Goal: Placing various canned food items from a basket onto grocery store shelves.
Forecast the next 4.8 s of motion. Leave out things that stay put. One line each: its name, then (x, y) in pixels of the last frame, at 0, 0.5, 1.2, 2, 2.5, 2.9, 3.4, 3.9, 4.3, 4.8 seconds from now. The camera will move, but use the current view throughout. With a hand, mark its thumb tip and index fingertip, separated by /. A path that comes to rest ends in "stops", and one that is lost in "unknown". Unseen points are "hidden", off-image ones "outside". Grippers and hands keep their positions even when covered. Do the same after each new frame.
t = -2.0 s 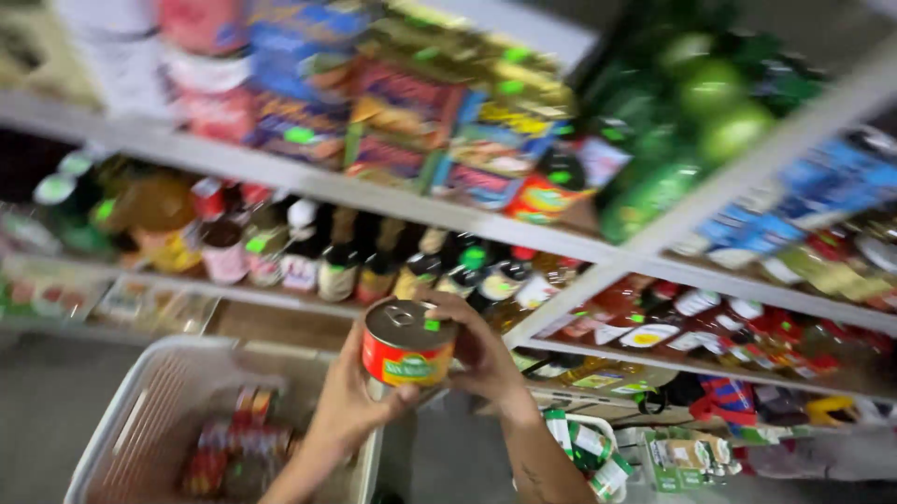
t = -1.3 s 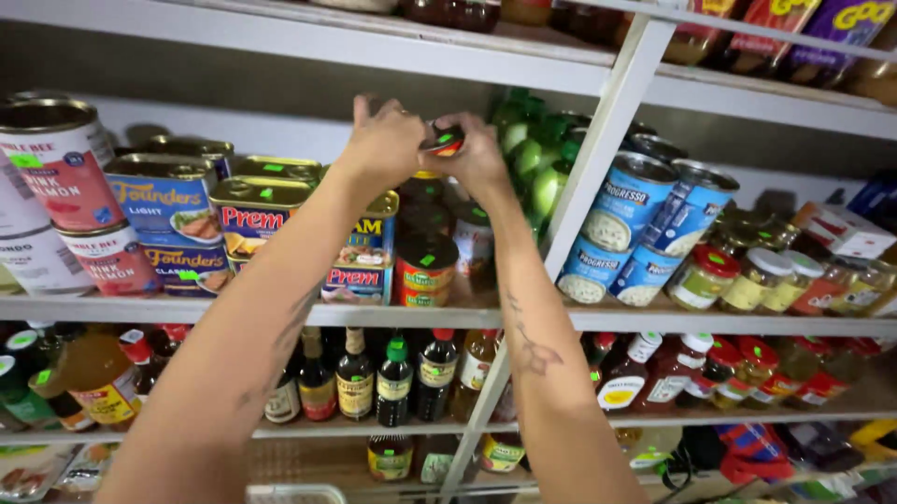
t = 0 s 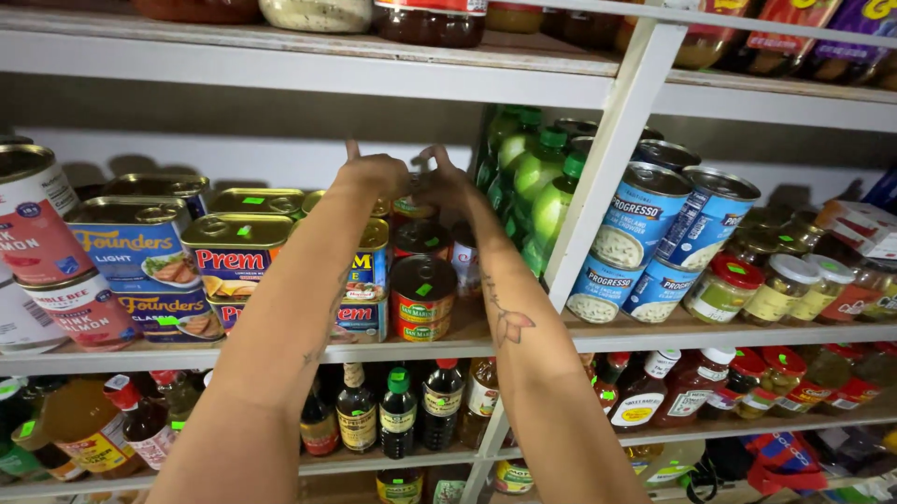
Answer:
small red and orange San Marcos can: (418, 189) (417, 181) hidden hidden hidden hidden hidden hidden (347, 240) hidden
small red and orange San Marcos can: hidden hidden hidden hidden hidden hidden outside outside (377, 388) (427, 205)
left hand: (399, 186)/(396, 186) (402, 188)/(403, 180) (421, 201)/(435, 177) outside outside outside outside outside/(144, 503) (370, 448)/(328, 355) (398, 205)/(395, 211)
right hand: (412, 199)/(419, 156) (408, 197)/(411, 149) (411, 206)/(409, 180) outside outside outside outside outside/(204, 486) (385, 434)/(403, 342) (424, 242)/(429, 185)

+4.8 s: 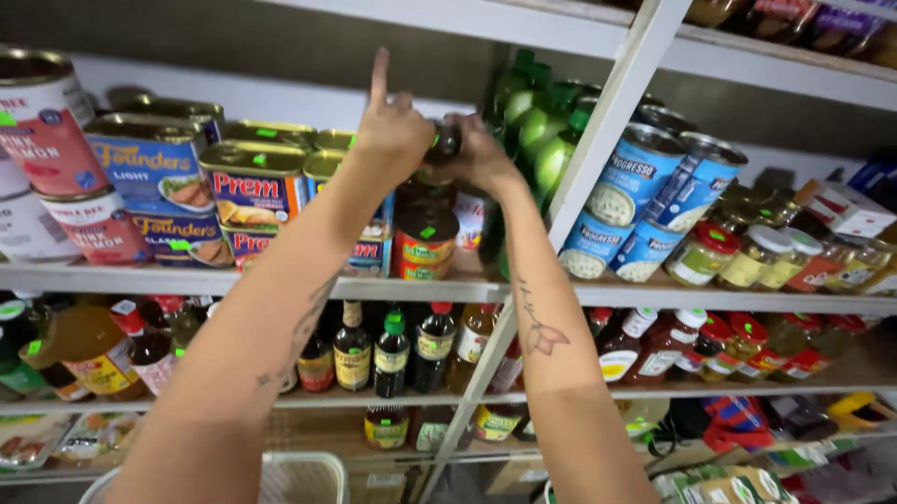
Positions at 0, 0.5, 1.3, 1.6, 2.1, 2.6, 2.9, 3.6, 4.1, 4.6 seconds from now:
small red and orange San Marcos can: (442, 140) (435, 157) (439, 164) hidden hidden hidden hidden hidden hidden (443, 161)
small red and orange San Marcos can: hidden hidden hidden hidden hidden hidden hidden outside (239, 408) (461, 274)
white perforated plastic basket: (273, 483) (273, 483) (273, 483) (273, 483) (273, 483) outside outside outside stops
left hand: (413, 136)/(410, 143) (417, 161)/(420, 153) (435, 166)/(435, 151) (430, 163)/(428, 160) outside outside outside outside (300, 439)/(215, 373) (430, 337)/(416, 284)
right hand: (435, 179)/(443, 122) (435, 190)/(419, 157) (440, 182)/(433, 164) (442, 180)/(432, 153) outside outside outside outside/(165, 473) (306, 438)/(297, 371) (449, 314)/(484, 244)

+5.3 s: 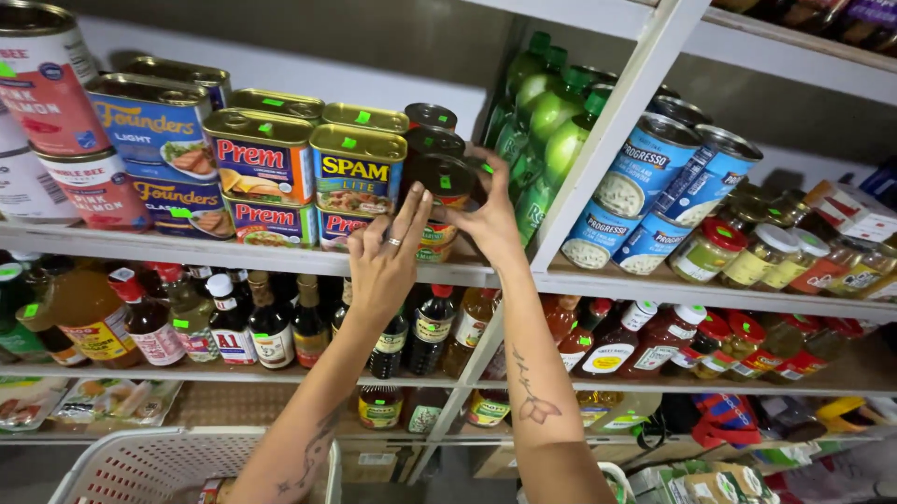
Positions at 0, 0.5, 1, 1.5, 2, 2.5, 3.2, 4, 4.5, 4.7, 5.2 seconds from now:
small red and orange San Marcos can: (443, 183) (443, 187) (442, 193) hidden hidden hidden (451, 202) stops
small red and orange San Marcos can: hidden hidden hidden hidden outside outside (253, 411) (463, 76) (451, 86) (456, 91) (451, 99)
white perforated plastic basket: (196, 473) (196, 473) (196, 473) (196, 473) outside outside outside hidden hidden hidden hidden
left hand: (400, 235)/(424, 194) (407, 236)/(423, 194) (402, 246)/(415, 202) (232, 422)/(224, 430) outside outside (250, 428)/(263, 397) (444, 81)/(441, 59) (421, 90)/(428, 83) (420, 93)/(423, 94) (414, 98)/(413, 101)
right hand: (431, 210)/(479, 151) (442, 204)/(480, 147) (453, 200)/(473, 165) (397, 368)/(393, 350) outside outside (308, 438)/(306, 425) (449, 108)/(484, 45) (443, 110)/(460, 57) (447, 114)/(451, 68) (440, 123)/(450, 79)

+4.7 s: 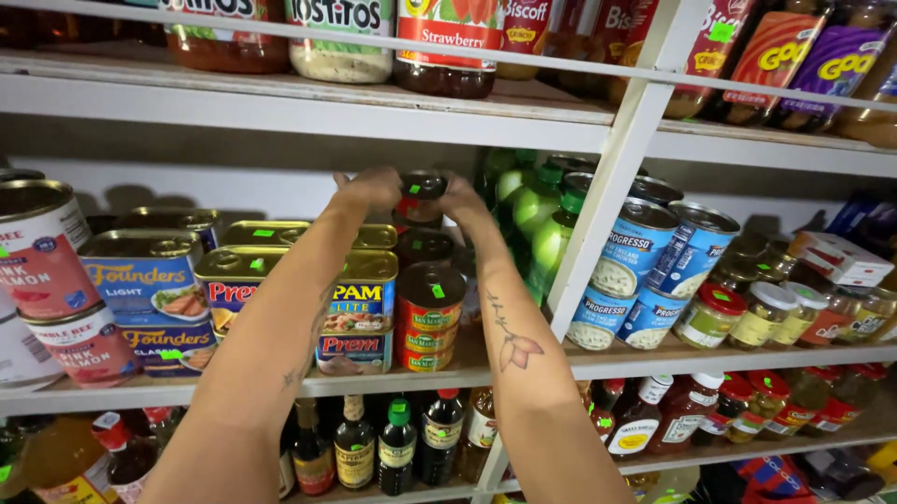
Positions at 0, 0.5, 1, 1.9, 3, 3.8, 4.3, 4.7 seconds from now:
small red and orange San Marcos can: (422, 195) (418, 201) (413, 208) stops
small red and orange San Marcos can: hidden hidden hidden hidden outside outside outside (463, 325)
left hand: (391, 197)/(395, 196) (387, 201)/(386, 203) (389, 204)/(417, 200) (390, 209)/(388, 211) outside outside outside (479, 385)/(405, 278)
right hand: (417, 214)/(416, 174) (412, 220)/(417, 180) (425, 194)/(429, 183) (412, 210)/(424, 193) outside outside outside (468, 382)/(509, 271)

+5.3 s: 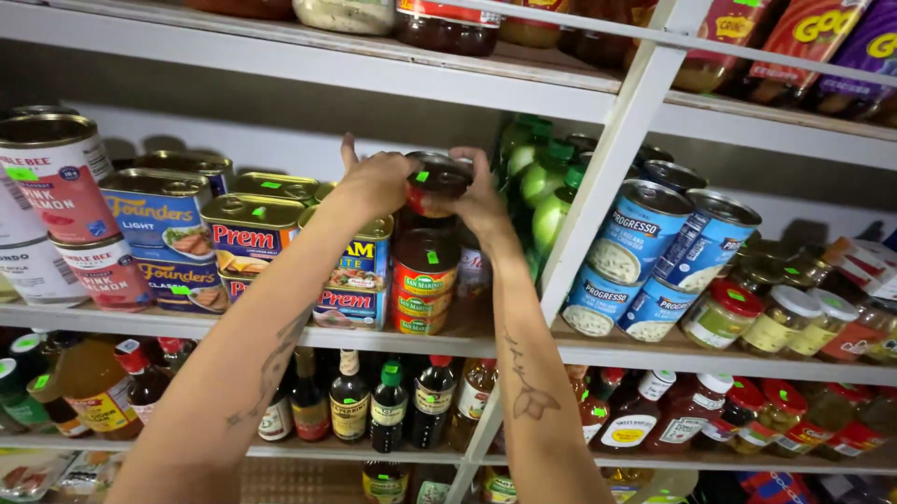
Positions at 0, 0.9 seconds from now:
left hand: (396, 188)/(419, 173) (431, 192)/(425, 182)
right hand: (424, 206)/(451, 153) (444, 186)/(453, 165)

